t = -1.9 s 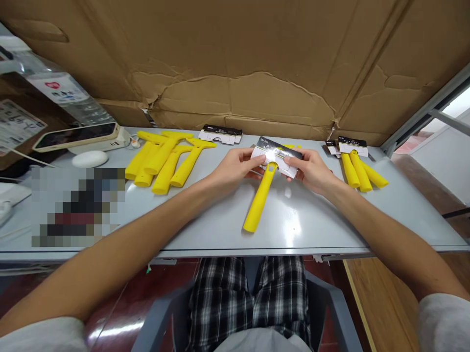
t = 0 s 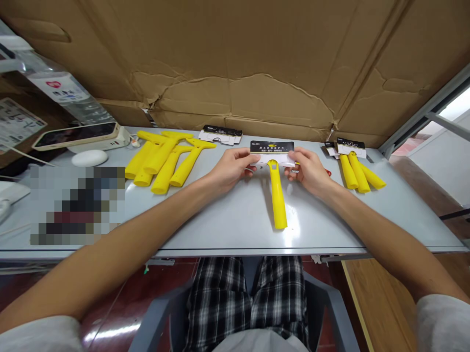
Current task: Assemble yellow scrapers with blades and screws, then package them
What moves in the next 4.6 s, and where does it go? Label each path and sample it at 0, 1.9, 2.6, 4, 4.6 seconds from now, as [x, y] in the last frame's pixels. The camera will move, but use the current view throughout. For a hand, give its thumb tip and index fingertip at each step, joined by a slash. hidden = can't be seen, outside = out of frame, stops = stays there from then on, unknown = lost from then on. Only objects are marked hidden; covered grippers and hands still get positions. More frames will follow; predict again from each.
yellow scraper with packaging card: [275, 182] [276, 198] [275, 199] [350, 158] [348, 152]
right hand: [283, 153]/[291, 156] [288, 166]/[288, 163] [290, 194]/[296, 194] [344, 158]/[345, 153] [346, 153]/[347, 147]

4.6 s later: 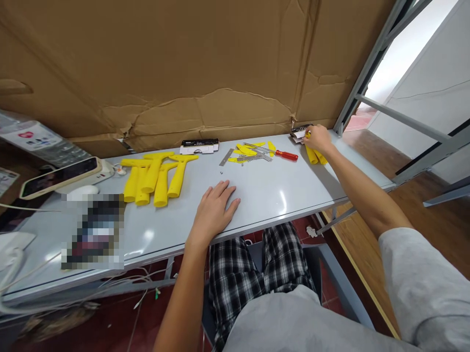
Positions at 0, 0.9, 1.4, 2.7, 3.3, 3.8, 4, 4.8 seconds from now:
yellow T-shaped scraper handle: [162, 183] [165, 184] [167, 184] [243, 192] [244, 191] [244, 188] [244, 189] [239, 192]
metal scraper blade: hidden hidden hidden [254, 154] [240, 159] [239, 159] [239, 158] [258, 164]
left hand: [237, 199]/[236, 189] [194, 155]/[182, 150] [192, 159]/[173, 144] [250, 172]/[242, 163] [250, 168]/[240, 164] [250, 167]/[243, 162] [250, 167]/[241, 163] [246, 171]/[246, 167]
right hand: [307, 138]/[308, 132] [267, 143]/[269, 146] [272, 143]/[271, 146] [261, 150]/[259, 155] [251, 159]/[251, 162] [250, 160]/[251, 163] [250, 159]/[251, 161] [253, 152]/[258, 146]

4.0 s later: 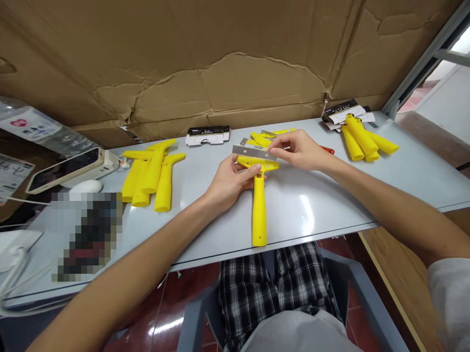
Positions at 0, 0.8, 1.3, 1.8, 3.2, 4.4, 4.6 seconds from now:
yellow T-shaped scraper handle: [259, 200] [252, 203] [252, 204] [251, 200] [249, 201] [253, 198] [253, 199]
metal scraper blade: [254, 153] [280, 163] [300, 191] [297, 170] [260, 160] [255, 154] [255, 155]
left hand: [268, 166]/[256, 158] [262, 170]/[263, 165] [267, 174]/[265, 164] [264, 170]/[260, 159] [265, 159]/[258, 163] [262, 162]/[247, 143] [262, 163]/[247, 144]
right hand: [268, 154]/[269, 156] [274, 146]/[280, 136] [293, 186]/[309, 175] [299, 174]/[290, 175] [271, 172]/[268, 165] [264, 158]/[263, 156] [264, 161]/[262, 153]

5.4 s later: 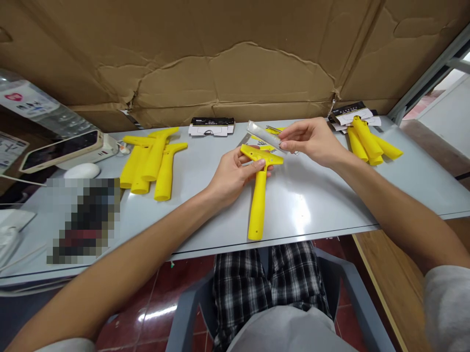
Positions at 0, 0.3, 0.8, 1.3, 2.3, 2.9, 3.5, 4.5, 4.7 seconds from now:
yellow T-shaped scraper handle: [259, 194] [256, 195] [243, 199] [239, 198] [238, 198] [239, 193] [240, 199] stops
metal scraper blade: [265, 136] [260, 148] [256, 153] [252, 150] [250, 150] [251, 141] [251, 151] stops
left hand: [273, 160]/[265, 153] [273, 160]/[267, 154] [261, 152]/[257, 159] [253, 148]/[251, 156] [258, 148]/[251, 157] [260, 145]/[249, 154] [263, 149]/[255, 158] [257, 152]/[256, 157] [256, 152]/[254, 158]
right hand: [275, 149]/[278, 140] [270, 160]/[273, 153] [263, 165]/[268, 159] [261, 163]/[272, 173] [257, 161]/[269, 177] [263, 153]/[267, 154] [260, 162]/[266, 164] stops

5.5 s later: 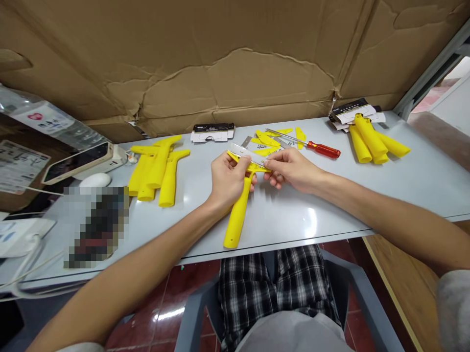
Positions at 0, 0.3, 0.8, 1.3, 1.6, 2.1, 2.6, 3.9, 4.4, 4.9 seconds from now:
yellow T-shaped scraper handle: [240, 201] [254, 197] [261, 196] [277, 182] [281, 170] [277, 184] [276, 189] [275, 193] stops
metal scraper blade: [248, 155] [252, 154] [254, 154] [266, 144] [274, 134] [265, 145] [262, 149] stops
yellow plastic clamp plate: [267, 151] [267, 151] [267, 151] [267, 151] [267, 151] [256, 159] [254, 160] [240, 134] [262, 157] [261, 156]
left hand: [254, 154]/[249, 160] [253, 154]/[251, 158] [251, 153]/[246, 163] [244, 151]/[243, 153] [240, 154]/[243, 149] [244, 159]/[248, 161] [246, 162]/[247, 160] [246, 144]/[233, 124] [255, 155]/[250, 151] [255, 149]/[254, 150]
right hand: [260, 166]/[264, 173] [265, 159]/[270, 164] [265, 158]/[266, 162] [277, 146]/[287, 149] [286, 140]/[294, 143] [279, 146]/[287, 151] [275, 151]/[284, 154] [272, 156]/[282, 160] [274, 157]/[281, 161] [272, 154]/[282, 157]

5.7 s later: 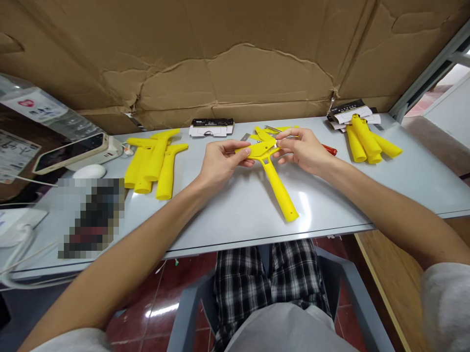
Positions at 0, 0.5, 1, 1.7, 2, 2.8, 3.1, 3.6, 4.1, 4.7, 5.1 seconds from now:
yellow T-shaped scraper handle: [276, 184] [277, 184] [275, 186] [276, 187] [275, 185] [274, 186] [271, 186] [257, 190] [242, 190] stops
left hand: [257, 149]/[251, 146] [257, 151]/[254, 148] [259, 154]/[255, 152] [252, 149]/[250, 144] [248, 148]/[252, 153] [250, 148]/[252, 153] [253, 150]/[254, 155] [260, 156]/[265, 158] [255, 156]/[256, 158] stops
right hand: [275, 145]/[278, 138] [278, 145]/[276, 141] [276, 144]/[276, 142] [271, 151]/[272, 153] [272, 149]/[273, 152] [272, 152]/[273, 154] [270, 151]/[274, 152] [263, 157]/[264, 162] [258, 160]/[263, 165] [262, 154]/[264, 152] [264, 153]/[263, 153]

